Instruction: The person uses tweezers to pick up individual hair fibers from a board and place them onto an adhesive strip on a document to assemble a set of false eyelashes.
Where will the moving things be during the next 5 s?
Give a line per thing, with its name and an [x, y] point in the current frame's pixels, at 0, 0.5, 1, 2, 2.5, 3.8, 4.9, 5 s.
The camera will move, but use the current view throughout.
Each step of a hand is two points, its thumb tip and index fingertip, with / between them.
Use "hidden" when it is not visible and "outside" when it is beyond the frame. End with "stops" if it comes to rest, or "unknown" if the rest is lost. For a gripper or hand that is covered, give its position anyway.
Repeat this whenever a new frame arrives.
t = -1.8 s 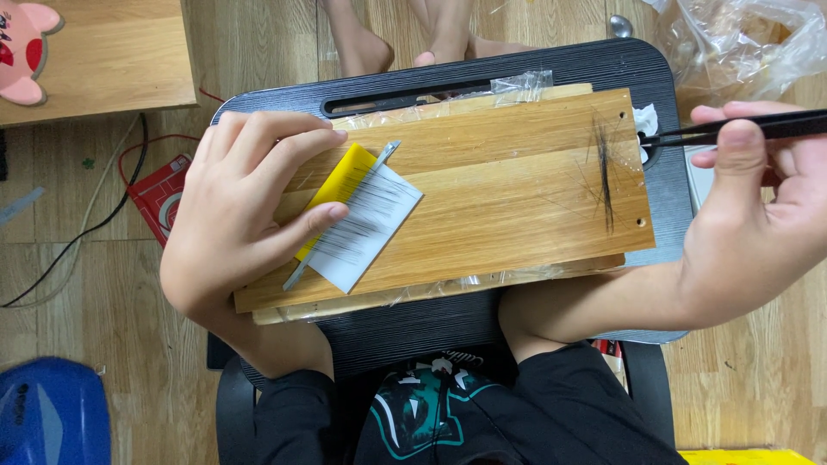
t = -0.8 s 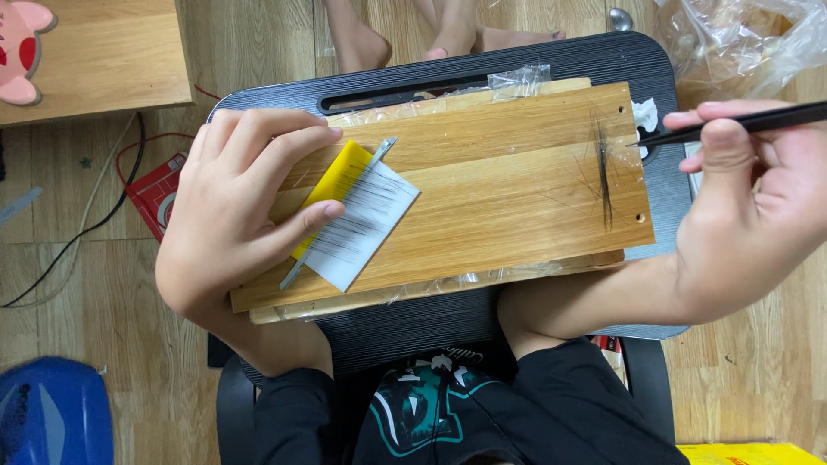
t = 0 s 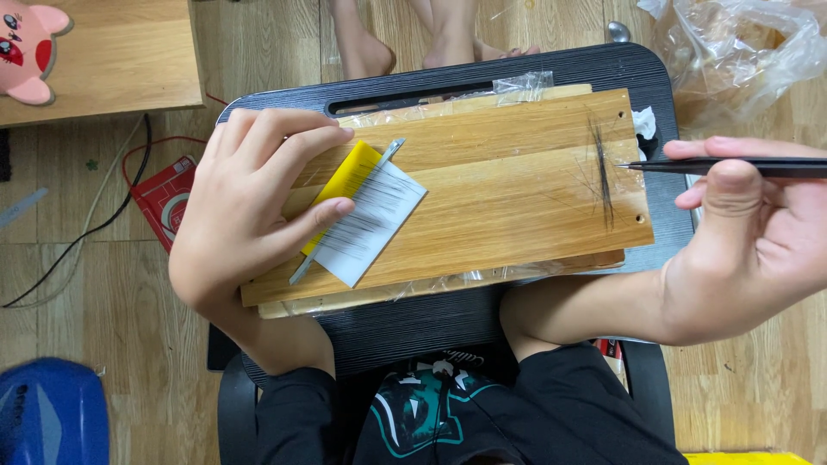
black tweezers: [739, 167] [721, 141] [707, 122] [666, 121] [689, 134] [681, 136] [534, 136] [547, 132]
left hand: [354, 200]/[344, 135] [354, 200]/[345, 135] [354, 200]/[345, 135] [357, 201]/[346, 139] [355, 199]/[346, 135] [353, 199]/[344, 134] [314, 177]/[349, 132] [316, 178]/[347, 134]
right hand: [743, 148]/[724, 150] [689, 131]/[679, 126] [630, 128]/[647, 140] [602, 131]/[623, 160] [625, 134]/[629, 146] [612, 144]/[612, 166] [493, 132]/[512, 138] [508, 125]/[517, 135]

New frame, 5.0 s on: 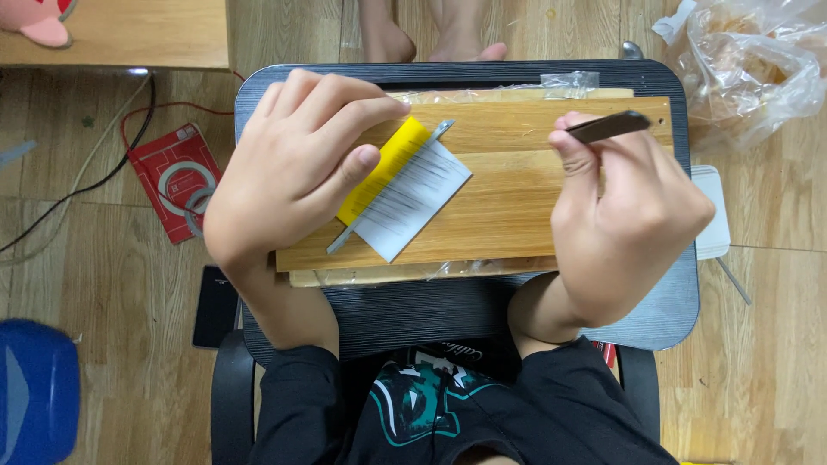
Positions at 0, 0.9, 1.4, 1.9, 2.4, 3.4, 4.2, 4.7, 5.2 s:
black tweezers: [601, 128] [633, 124] [631, 128] [664, 118] [662, 115] [669, 113] [649, 149] [564, 176] [567, 166]
left hand: [374, 147]/[399, 110] [381, 159]/[400, 107] [382, 160]/[401, 110] [386, 160]/[399, 112] [396, 166]/[400, 114] [391, 167]/[395, 109] [396, 169]/[404, 112] [394, 172]/[419, 113] [399, 180]/[421, 121]
right hand: [564, 117]/[568, 129] [577, 108]/[585, 127] [577, 107]/[583, 117] [611, 106]/[619, 110] [629, 99]/[628, 118] [612, 108]/[609, 129] [594, 141]/[590, 146] [504, 153]/[505, 161] [498, 147]/[505, 151]

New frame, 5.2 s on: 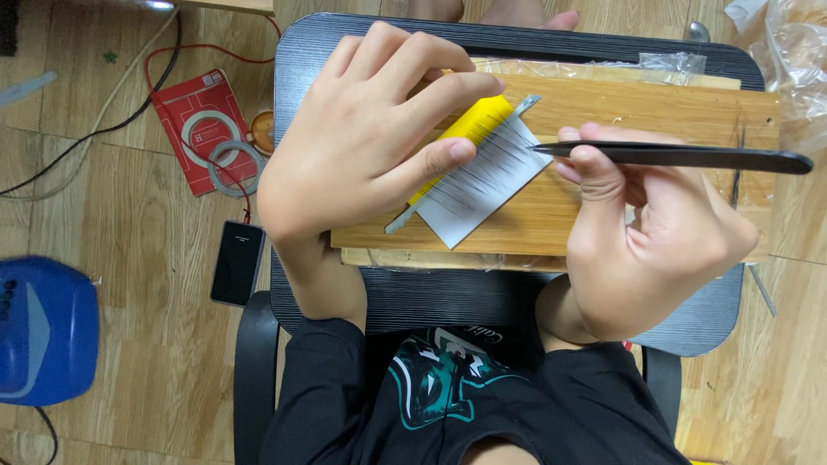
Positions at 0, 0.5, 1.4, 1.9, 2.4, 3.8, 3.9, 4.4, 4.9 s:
black tweezers: [669, 155] [661, 148] [688, 128] [671, 137] [693, 129] [667, 121] [665, 120] [654, 123] [647, 123]
yellow and white lash card with adhesive strip: [474, 169] [476, 164] [480, 162] [475, 162] [472, 158] [464, 158] stops
left hand: [473, 153]/[495, 85] [485, 200]/[507, 119] [496, 237]/[501, 127] [493, 230]/[502, 127] [491, 224]/[507, 108] [479, 198]/[479, 77] [485, 196]/[476, 117] [483, 193]/[473, 120] [482, 198]/[440, 134]
right hand: [589, 124]/[588, 130] [581, 124]/[578, 128] [607, 113]/[611, 128] [604, 122]/[599, 129] [597, 119]/[596, 130] [588, 123]/[589, 137] [588, 123]/[584, 140] [581, 125]/[578, 142] [573, 127]/[572, 147]

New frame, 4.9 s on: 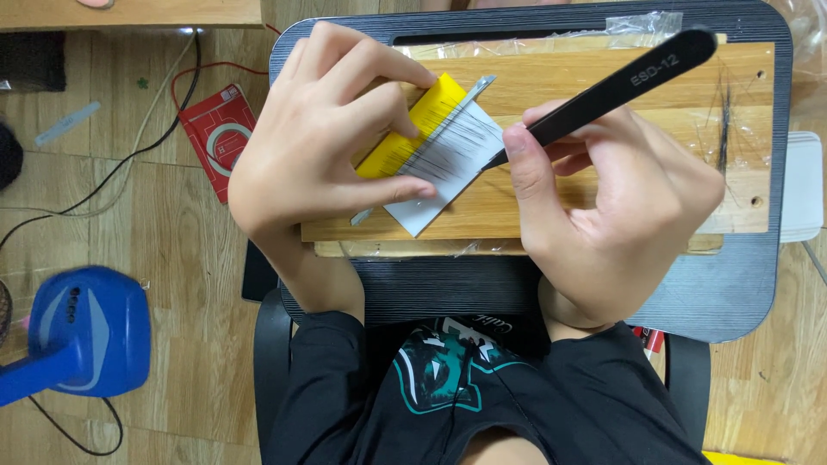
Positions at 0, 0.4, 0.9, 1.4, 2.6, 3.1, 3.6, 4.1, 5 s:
black tweezers: [600, 101] [619, 108] outside outside outside outside outside [793, 140] [660, 120]
left hand: [444, 193]/[400, 132] [442, 191]/[430, 133] [423, 193]/[424, 85] [412, 220]/[419, 79] [411, 221]/[419, 79] [412, 220]/[416, 78] [415, 213]/[418, 77] [420, 214]/[426, 79] [428, 214]/[435, 79]
right hand: [521, 113]/[529, 133] [533, 116]/[541, 131] outside outside outside outside outside [744, 120]/[716, 122] [617, 83]/[633, 81]

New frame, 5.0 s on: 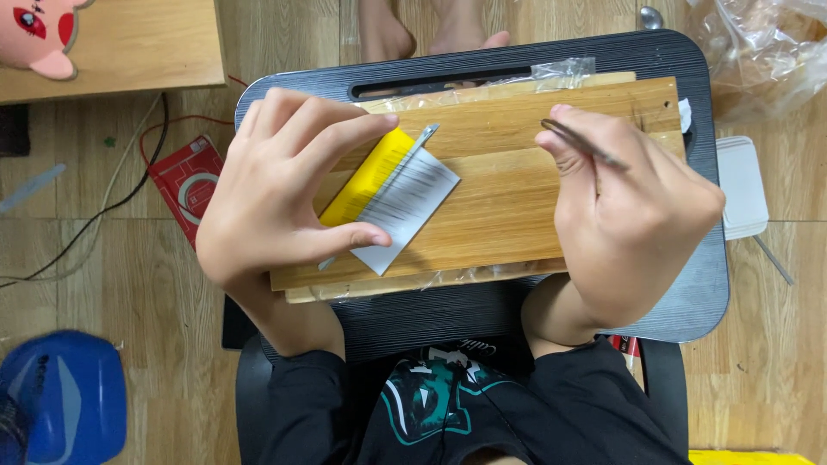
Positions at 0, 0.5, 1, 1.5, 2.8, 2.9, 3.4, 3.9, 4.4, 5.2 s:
black tweezers: [584, 145] [558, 163] [577, 163] [502, 195] [485, 168] [487, 170] [485, 181] [485, 184] stops
yellow and white lash card with adhesive strip: [389, 199] [379, 202] [376, 203] [381, 197] [378, 215] [378, 215] [378, 218] [376, 218] stops
left hand: [392, 245]/[386, 124] [384, 243]/[387, 122] [383, 242]/[384, 120] [393, 238]/[393, 116] [389, 259]/[405, 132] [389, 262]/[405, 135] [389, 265]/[406, 137] [389, 266]/[405, 139] [399, 259]/[404, 160] [384, 274]/[391, 172]
right hand: [544, 116]/[557, 114] [536, 118]/[539, 127] [544, 116]/[544, 125] [455, 172]/[460, 163] [441, 159]/[459, 159] [441, 158]/[461, 158] [438, 166]/[460, 163] [442, 169]/[456, 166] [438, 168]/[451, 162] [435, 172]/[453, 163]

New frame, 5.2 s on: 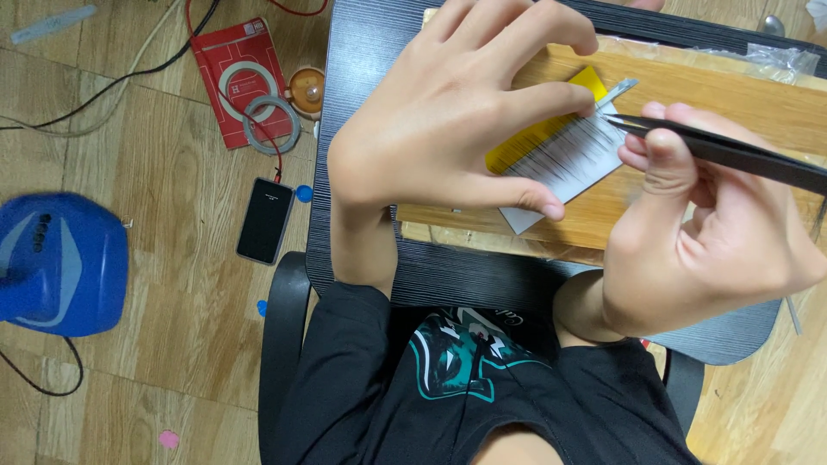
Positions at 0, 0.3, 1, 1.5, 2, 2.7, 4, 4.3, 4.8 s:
black tweezers: [724, 150] [789, 166] outside outside outside outside outside outside outside
yellow and white lash card with adhesive strip: [557, 151] [553, 144] [521, 123] [514, 131] [535, 143] stops
left hand: [571, 223]/[581, 103] [553, 224]/[580, 85] [513, 176]/[550, 76] [488, 170]/[524, 21] [468, 152]/[525, 31] [458, 163]/[520, 31] [477, 164]/[529, 33] [477, 165]/[530, 32] [484, 166]/[534, 34]
right hand: [685, 114]/[672, 113] outside/[792, 177] outside outside outside outside outside outside outside

